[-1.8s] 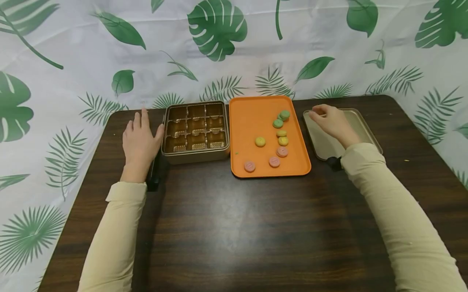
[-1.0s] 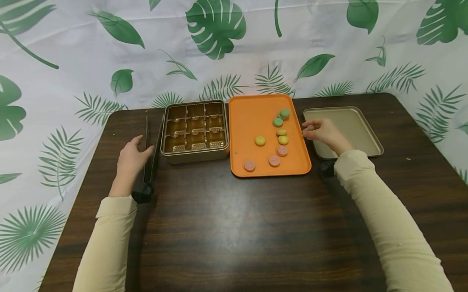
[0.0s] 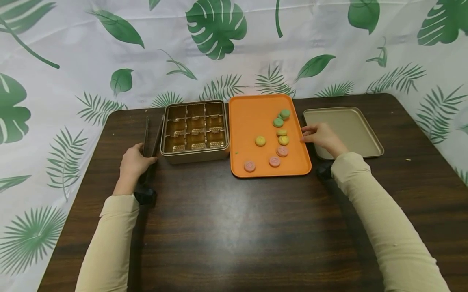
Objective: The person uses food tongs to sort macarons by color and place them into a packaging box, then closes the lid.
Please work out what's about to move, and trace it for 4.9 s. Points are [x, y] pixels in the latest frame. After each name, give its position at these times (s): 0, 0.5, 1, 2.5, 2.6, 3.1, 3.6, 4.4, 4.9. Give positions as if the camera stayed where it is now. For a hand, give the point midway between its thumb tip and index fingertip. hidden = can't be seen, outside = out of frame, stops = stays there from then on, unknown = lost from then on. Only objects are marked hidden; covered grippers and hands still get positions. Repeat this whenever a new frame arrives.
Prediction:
metal food tongs: [151, 146] [142, 144] [129, 135] [216, 136] [220, 138] [230, 141] [229, 141] [228, 141] [220, 129]
yellow macaron: [260, 141] [260, 141] [260, 141] [260, 141] [260, 141] [260, 141] [260, 141] [262, 139] [253, 116]
left hand: [151, 149] [141, 151] [132, 142] [211, 142] [214, 143] [225, 145] [228, 144] [230, 143] [218, 134]

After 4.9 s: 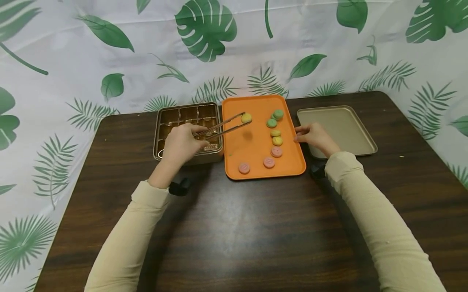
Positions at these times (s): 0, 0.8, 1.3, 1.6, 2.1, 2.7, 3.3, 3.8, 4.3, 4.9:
metal food tongs: [212, 132] [180, 130] [179, 133] [179, 133] [184, 130] [220, 133] [238, 140] [242, 140] stops
yellow macaron: [246, 118] [211, 108] [207, 113] hidden hidden hidden [207, 118] stops
left hand: [211, 137] [181, 133] [180, 136] [180, 136] [187, 133] [222, 136] [241, 140] [246, 141] stops

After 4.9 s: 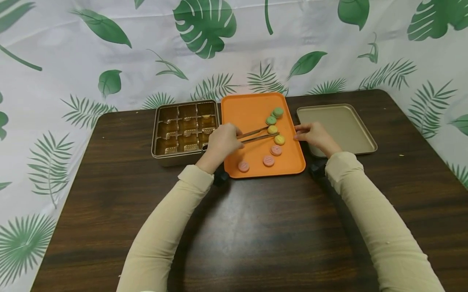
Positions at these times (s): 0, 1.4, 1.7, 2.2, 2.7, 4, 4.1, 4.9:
metal food tongs: [242, 139] [199, 130] [187, 135] [179, 140] [177, 139] [238, 146] [240, 145] [245, 144]
yellow macaron: [273, 129] [231, 106] [219, 112] [211, 118] [207, 129] stops
left hand: [246, 140] [201, 132] [189, 138] [182, 141] [181, 140] [241, 145] [244, 145] [250, 145]

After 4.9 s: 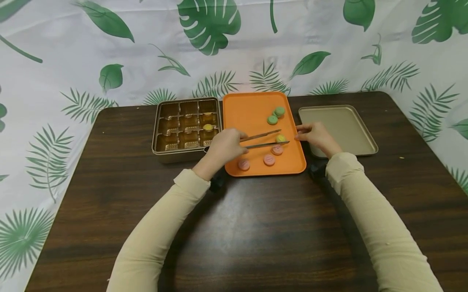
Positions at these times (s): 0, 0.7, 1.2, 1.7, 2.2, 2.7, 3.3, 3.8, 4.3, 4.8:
metal food tongs: [246, 143] [248, 141] [245, 141] [242, 139] [230, 128] [194, 131] [169, 146] [171, 148] [173, 148] [180, 151]
yellow macaron: [282, 139] [282, 139] [280, 137] [278, 130] [272, 113] [238, 114] [212, 128] [213, 143] stops
left hand: [251, 144] [251, 141] [249, 142] [246, 140] [232, 131] [196, 134] [171, 147] [172, 150] [173, 150] [180, 154]

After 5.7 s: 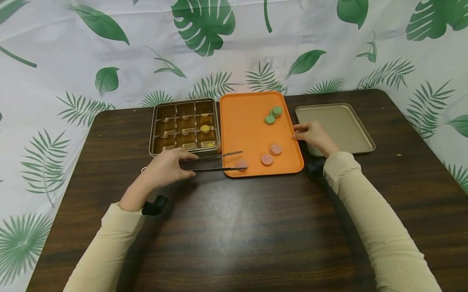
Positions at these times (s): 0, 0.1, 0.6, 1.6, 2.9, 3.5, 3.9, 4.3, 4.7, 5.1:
metal food tongs: [197, 165] [198, 166] [199, 167] [198, 163] [160, 134] [158, 135] [158, 135] [168, 132] [196, 147] [215, 156]
pink macaron: [241, 165] [241, 165] [241, 165] [243, 160] [189, 106] [185, 111] [184, 115] stops
left hand: [199, 166] [200, 167] [202, 168] [200, 165] [159, 137] [157, 138] [158, 137] [169, 135] [198, 149] [215, 160]

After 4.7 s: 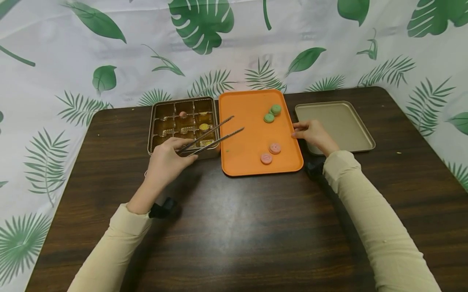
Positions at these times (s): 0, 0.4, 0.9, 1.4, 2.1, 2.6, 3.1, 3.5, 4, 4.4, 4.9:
metal food tongs: [195, 147] [214, 156] [224, 169] [225, 169] [221, 166] [200, 147] [168, 140] [159, 143] [152, 146] [154, 145] [175, 144]
pink macaron: [266, 158] [266, 158] [266, 158] [266, 158] [264, 153] [245, 125] [209, 110] [197, 116] [188, 118] [182, 127] [182, 127]
left hand: [197, 148] [214, 160] [226, 171] [227, 171] [224, 167] [202, 150] [170, 142] [160, 146] [153, 148] [155, 148] [177, 148]

